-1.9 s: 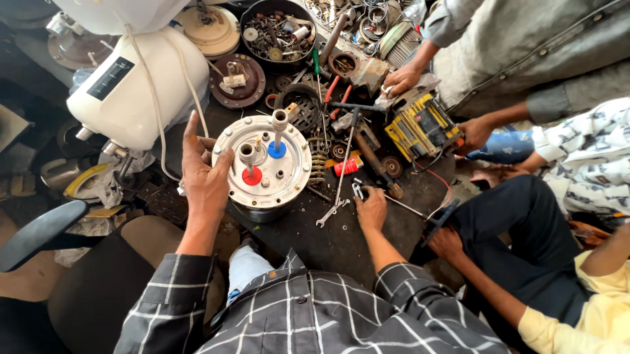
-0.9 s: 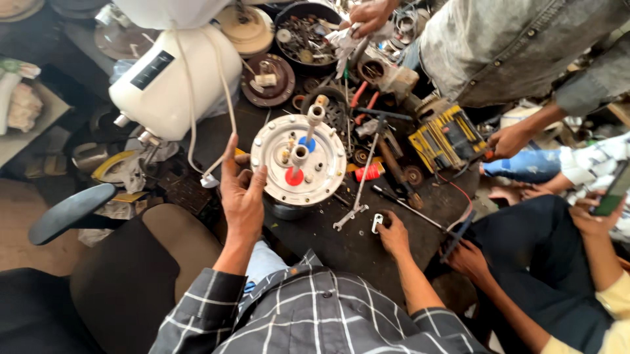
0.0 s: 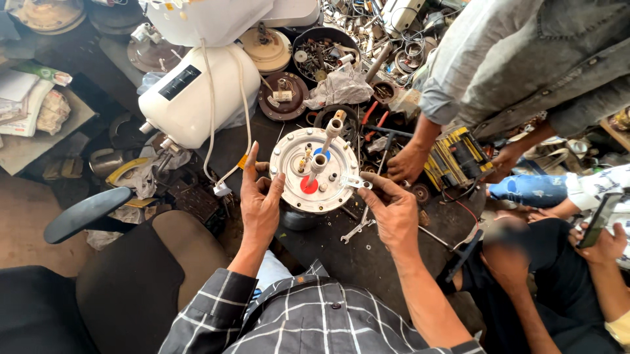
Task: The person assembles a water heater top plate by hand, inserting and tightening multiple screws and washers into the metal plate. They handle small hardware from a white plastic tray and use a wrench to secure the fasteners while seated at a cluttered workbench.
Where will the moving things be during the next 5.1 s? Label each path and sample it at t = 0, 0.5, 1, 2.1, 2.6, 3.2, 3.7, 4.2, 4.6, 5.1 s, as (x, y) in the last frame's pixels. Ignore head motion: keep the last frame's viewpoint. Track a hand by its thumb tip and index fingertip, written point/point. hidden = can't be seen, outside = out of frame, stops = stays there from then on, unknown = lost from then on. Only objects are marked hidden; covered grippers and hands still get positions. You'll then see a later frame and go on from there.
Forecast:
small flat metal bracket: (356, 182) (349, 178) (346, 178) (339, 177) (365, 176) (344, 177) (338, 177) (343, 180) stops
right hand: (359, 192)/(364, 174) (348, 190)/(356, 173) (343, 187)/(350, 171) (338, 186)/(347, 171) (364, 181)/(368, 165) (349, 175)/(349, 167) (344, 177)/(344, 166) (336, 188)/(343, 173) (337, 189)/(345, 171) (362, 192)/(365, 179)

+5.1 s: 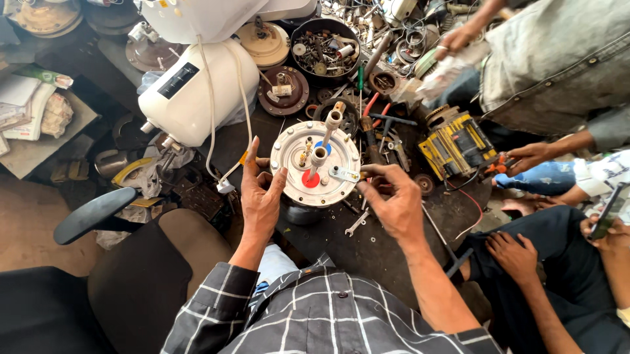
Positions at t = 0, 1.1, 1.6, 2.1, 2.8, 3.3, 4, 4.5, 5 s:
wooden-handled hammer: (374, 149) (381, 162) (376, 143) (376, 143) (376, 143) (399, 170) stops
left hand: (286, 170)/(255, 139) (286, 172)/(257, 141) (287, 173)/(255, 143) (287, 174)/(257, 143) (345, 222)/(357, 197) (348, 227)/(357, 204) (345, 226)/(353, 208) (316, 203)/(287, 150) (328, 211)/(290, 145)
right hand: (364, 184)/(367, 170) (378, 212)/(378, 205) (360, 180)/(360, 161) (357, 181)/(360, 158) (378, 220)/(382, 199) (404, 227)/(403, 202) (377, 218)/(381, 208) (369, 204)/(367, 194) (347, 199)/(343, 186)

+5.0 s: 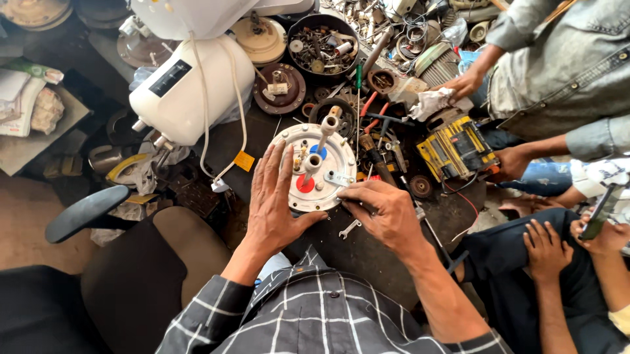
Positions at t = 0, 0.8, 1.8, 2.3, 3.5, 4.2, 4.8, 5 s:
right hand: (345, 204)/(340, 191) (335, 203)/(345, 197) (331, 203)/(347, 196) (324, 195)/(353, 195) (331, 193)/(338, 182) (333, 195)/(356, 197) (327, 192)/(350, 195) (333, 195)/(339, 183)

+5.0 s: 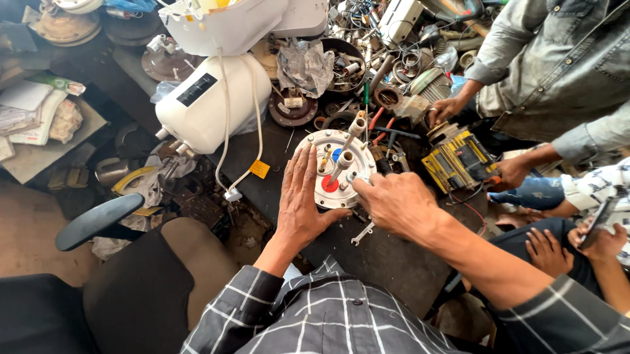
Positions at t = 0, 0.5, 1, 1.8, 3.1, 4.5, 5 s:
left hand: (349, 213)/(312, 149) (347, 216)/(315, 149) (346, 216)/(313, 150) (347, 216)/(312, 150) (350, 215)/(314, 151) (320, 154)/(336, 137) (211, 4)/(196, 15)
right hand: (359, 196)/(363, 185) (356, 198)/(371, 189) (364, 199)/(377, 201) (363, 195)/(369, 188) (367, 197)/(376, 196) (373, 174)/(380, 171) unknown

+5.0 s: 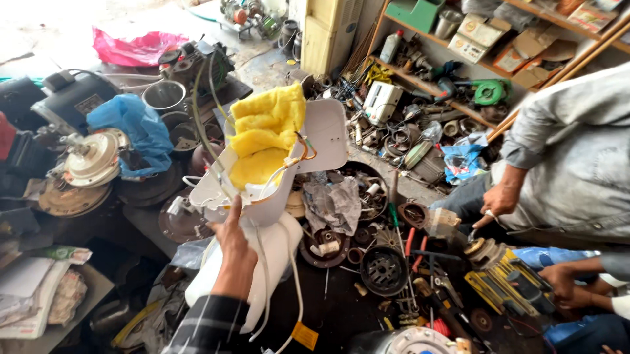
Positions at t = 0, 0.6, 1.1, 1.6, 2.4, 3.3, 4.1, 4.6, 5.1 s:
white plastic tray: (317, 135) (317, 135) (317, 135) (324, 145) (399, 202) (403, 274) (398, 296) (399, 290) (404, 291)
white heater casing with yellow insulation: (251, 169) (233, 187) (237, 194) (246, 193) (254, 177) (242, 179) (250, 174) (252, 180) (252, 180)
left hand: (241, 204)/(222, 205) (223, 235)/(210, 231) (221, 243)/(208, 233) (225, 244)/(213, 227) (231, 229)/(220, 213) (219, 204)/(206, 200) (235, 203)/(200, 201) (332, 320)/(310, 275) (331, 319)/(326, 286)

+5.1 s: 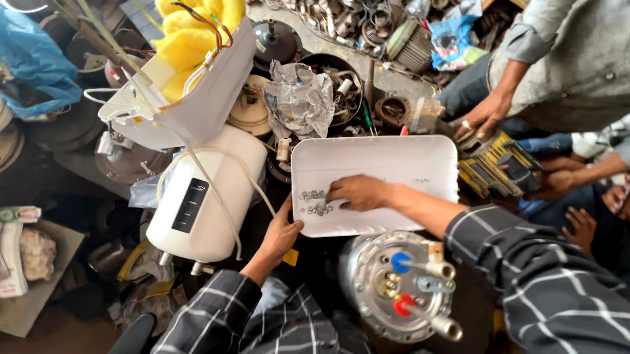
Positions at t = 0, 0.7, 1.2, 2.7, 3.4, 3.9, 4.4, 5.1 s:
white plastic tray: (374, 185) (377, 182) (395, 199) stops
small metal screw: (350, 198) (345, 208) (374, 184) (384, 226) (402, 237) (399, 232) (411, 231) (425, 247)
left hand: (302, 223)/(295, 193) (305, 228)/(289, 208) (302, 237)/(285, 213) (377, 228)/(344, 186) (392, 230)/(338, 194) (384, 226)/(343, 193) (395, 234)/(356, 191) (411, 251)/(375, 200)
right hand: (343, 209)/(327, 201) (349, 211)/(342, 206) (373, 189)/(367, 179) (403, 232)/(395, 224) (415, 243)/(408, 235) (408, 243)/(408, 237) (419, 238)/(418, 227) (425, 259)/(420, 244)

